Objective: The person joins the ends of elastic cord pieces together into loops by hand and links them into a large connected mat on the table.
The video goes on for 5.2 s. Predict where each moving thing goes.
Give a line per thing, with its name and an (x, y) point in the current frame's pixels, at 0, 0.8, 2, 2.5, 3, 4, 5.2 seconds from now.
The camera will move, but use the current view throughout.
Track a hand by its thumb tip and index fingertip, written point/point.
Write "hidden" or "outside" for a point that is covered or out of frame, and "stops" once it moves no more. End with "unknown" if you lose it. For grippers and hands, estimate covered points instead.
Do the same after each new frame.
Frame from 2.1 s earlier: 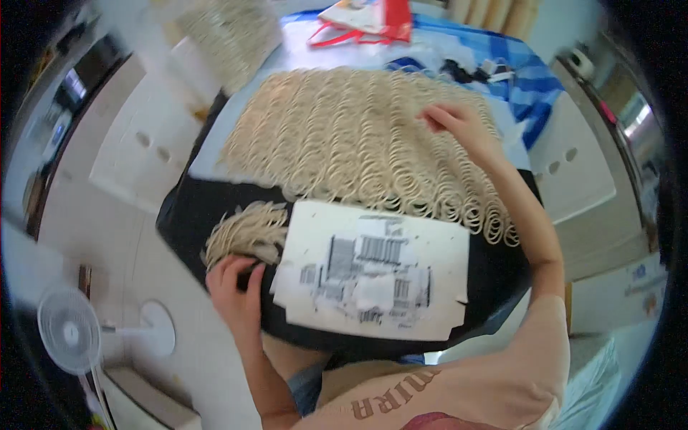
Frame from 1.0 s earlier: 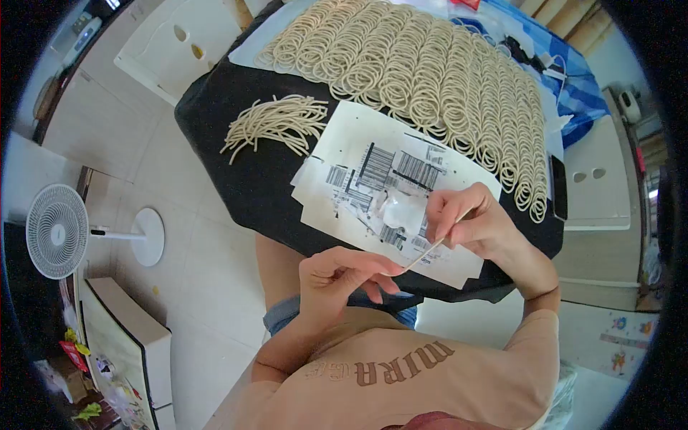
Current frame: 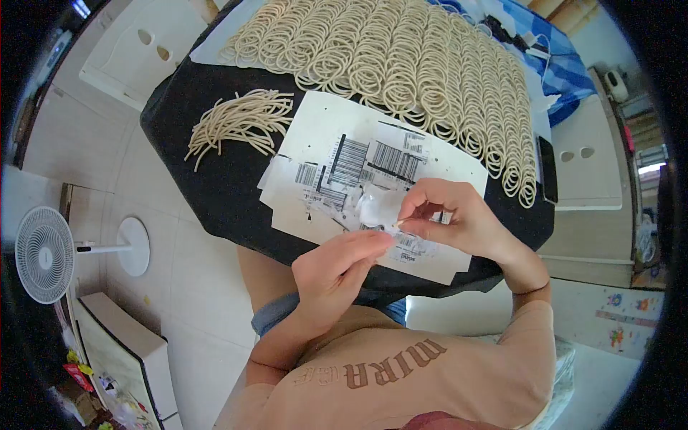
beige elastic cord piece: (396, 227) (394, 229) (392, 228) (387, 230) (387, 248) (388, 250) (402, 278)
left hand: (374, 248)/(382, 235) (375, 241)/(372, 233) (374, 242)/(373, 232) (371, 245)/(369, 233) (370, 248)/(372, 235) (369, 249)/(372, 237) (379, 269)/(380, 259)
right hand: (409, 227)/(406, 219) (405, 213)/(402, 204) (399, 216)/(399, 206) (399, 227)/(394, 218) (400, 239)/(393, 227) (399, 241)/(391, 231) (396, 258)/(385, 251)

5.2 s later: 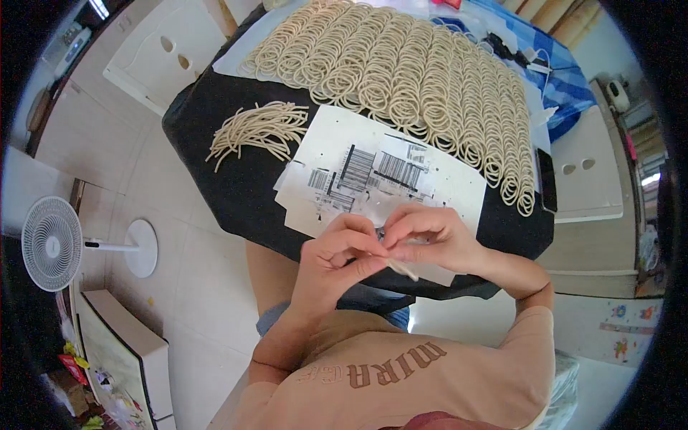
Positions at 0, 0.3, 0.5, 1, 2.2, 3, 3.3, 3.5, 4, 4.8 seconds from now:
beige elastic cord piece: (402, 270) (408, 280) (409, 256) (413, 205) (470, 49) hidden hidden hidden hidden hidden
beige elastic cord piece: hidden hidden hidden hidden hidden (263, 150) (257, 143) (276, 205) (336, 245) (160, 300)
left hand: (382, 262)/(383, 251) (394, 265)/(398, 256) (327, 212)/(330, 192) (221, 211)/(206, 177) (266, 155)/(261, 143) (261, 151)/(254, 147) (213, 136)/(213, 138) (267, 197)/(264, 174) (295, 246)/(296, 225) (160, 302)/(160, 296)
right hand: (397, 252)/(387, 245) (403, 266)/(395, 258) (412, 241)/(408, 234) (417, 195)/(415, 191) (473, 46)/(475, 52) (471, 55)/(469, 59) (415, 142)/(410, 139) (363, 230)/(347, 202) (388, 243)/(379, 229) (320, 254)/(320, 242)

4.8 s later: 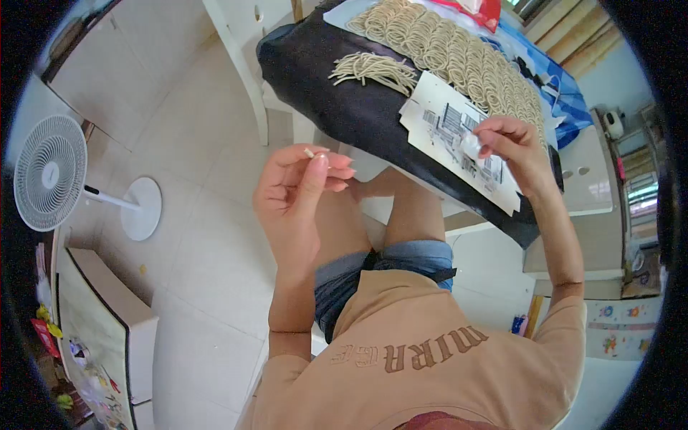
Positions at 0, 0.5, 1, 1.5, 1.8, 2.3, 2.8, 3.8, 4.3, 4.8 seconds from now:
beige elastic cord piece: (318, 156) (249, 190) (223, 194) (272, 191) (286, 183) hidden hidden (436, 237) (441, 240) (446, 239)
left hand: (319, 157)/(321, 151) (249, 194)/(252, 190) (224, 197)/(228, 194) (272, 191)/(275, 189) (286, 186)/(288, 186) (365, 187)/(368, 190) (425, 228)/(417, 229) (423, 251)/(415, 248) (426, 244)/(417, 243) (439, 251)/(431, 250)
right hand: (485, 136)/(479, 132) (517, 128)/(511, 126) (463, 83)/(458, 83) (397, 134)/(400, 136) (448, 232)/(419, 230) (446, 260)/(433, 255) (419, 247)/(410, 224) (466, 229)/(451, 214) (472, 229)/(454, 224) (473, 230)/(460, 218)

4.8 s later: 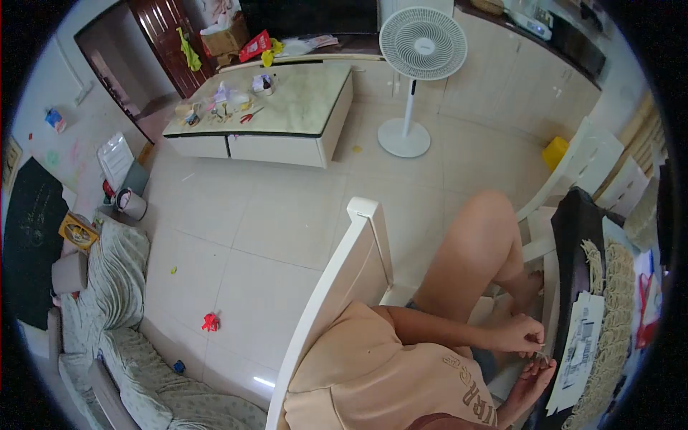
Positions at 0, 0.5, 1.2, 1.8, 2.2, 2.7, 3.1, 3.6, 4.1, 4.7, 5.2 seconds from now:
beige elastic cord piece: (540, 355) hidden hidden hidden hidden (534, 396) (578, 394) (590, 363) (584, 361) stops
left hand: (538, 349)/(534, 347) (528, 358)/(528, 356) (530, 343)/(529, 342) (526, 377)/(524, 366) (518, 393)/(516, 380) (530, 389)/(520, 381) (580, 374)/(583, 375) (585, 352)/(591, 349) (580, 350)/(586, 347) stops
right hand: (548, 371)/(549, 360) (534, 373)/(528, 367) (531, 374)/(531, 363) (530, 384)/(532, 373) (520, 397)/(522, 387) (532, 416)/(539, 405) (581, 401)/(589, 390) (594, 373)/(595, 369) (587, 363)/(590, 360) (580, 364)/(587, 359) (578, 365)/(586, 358)

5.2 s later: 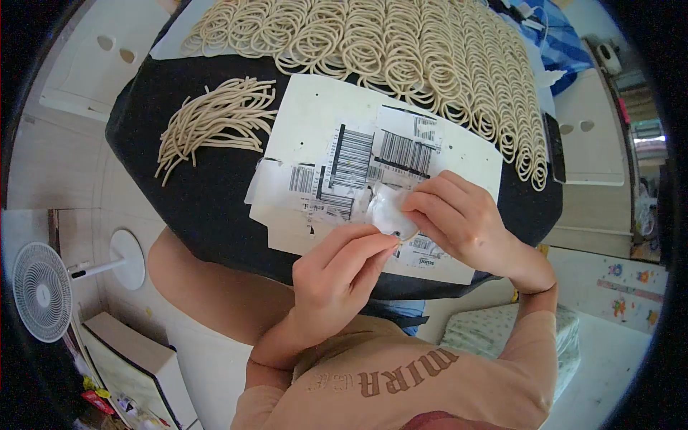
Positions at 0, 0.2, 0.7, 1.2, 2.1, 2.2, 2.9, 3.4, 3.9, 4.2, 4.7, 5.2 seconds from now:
beige elastic cord piece: (413, 235) (417, 234) (415, 244) (419, 253) (417, 252) (418, 253) (435, 285) (454, 224) (479, 4) (466, 0) hidden hidden
beige elastic cord piece: hidden hidden hidden hidden hidden hidden hidden hidden hidden hidden (226, 143) (404, 243)
left hand: (385, 250)/(389, 237) (389, 249)/(393, 237) (395, 248)/(398, 233) (393, 251)/(397, 237) (392, 249)/(396, 235) (391, 247)/(397, 234) (413, 274)/(409, 262) (373, 216)/(380, 203) (210, 162)/(214, 138) (217, 160)/(217, 143) (213, 152)/(207, 144) (384, 246)/(375, 208)
right hand: (421, 221)/(418, 205) (423, 219)/(424, 206) (430, 239)/(417, 226) (428, 243)/(414, 230) (425, 241)/(414, 232) (424, 243)/(413, 231) (429, 267)/(415, 249) (463, 212)/(451, 205) (486, 6)/(486, 12) (474, 4)/(476, 9) (480, 4)/(479, 8) (426, 276)/(402, 207)

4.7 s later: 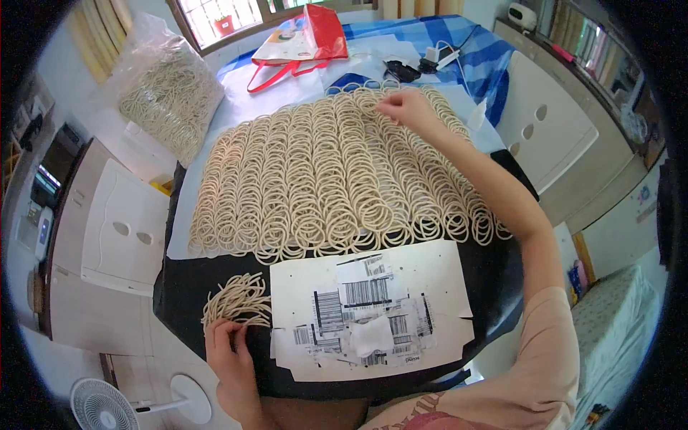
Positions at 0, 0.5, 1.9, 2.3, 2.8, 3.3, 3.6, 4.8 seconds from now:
beige elastic cord piece: (245, 324) (339, 372) (368, 340) (370, 342) (374, 346) (381, 354) stops
left hand: (239, 330)/(233, 328) (328, 376)/(313, 361) (357, 354)/(350, 345) (356, 355)/(351, 348) (358, 359)/(351, 351) (367, 359)/(364, 349) stops
right hand: (379, 108)/(383, 109) (357, 385)/(319, 361) (384, 332)/(377, 323) (386, 330)/(376, 323) (381, 335)/(373, 331) (388, 341)/(376, 340) stops

